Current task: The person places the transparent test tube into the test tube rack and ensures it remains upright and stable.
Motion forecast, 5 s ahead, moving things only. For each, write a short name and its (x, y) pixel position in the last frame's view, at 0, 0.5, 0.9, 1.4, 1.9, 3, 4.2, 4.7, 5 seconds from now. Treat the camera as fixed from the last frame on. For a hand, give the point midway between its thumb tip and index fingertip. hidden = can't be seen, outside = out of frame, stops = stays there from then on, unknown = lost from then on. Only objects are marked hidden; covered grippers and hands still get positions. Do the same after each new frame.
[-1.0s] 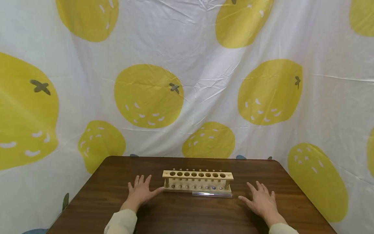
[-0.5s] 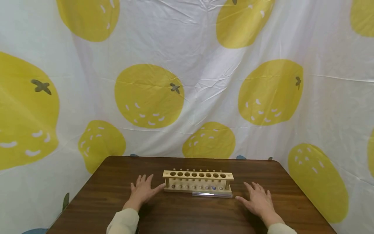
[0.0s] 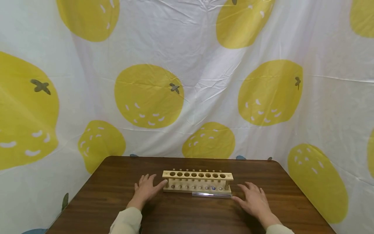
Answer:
transparent test tube: (212, 194) (212, 194) (212, 194) (212, 194) (212, 195) (208, 199) (207, 181) (214, 167) (220, 160)
right hand: (234, 186) (228, 187) (218, 190) (209, 191) (208, 190) (207, 195) (205, 173) (214, 162) (220, 156)

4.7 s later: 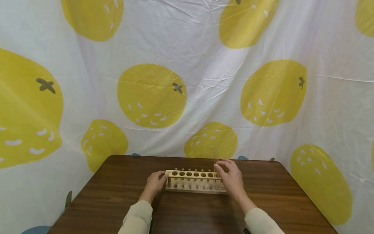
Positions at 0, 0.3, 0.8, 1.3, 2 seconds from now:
transparent test tube: (216, 167) (222, 160) (229, 156) (229, 157) (226, 169)
right hand: (216, 161) (222, 156) (228, 152) (229, 153) (226, 162)

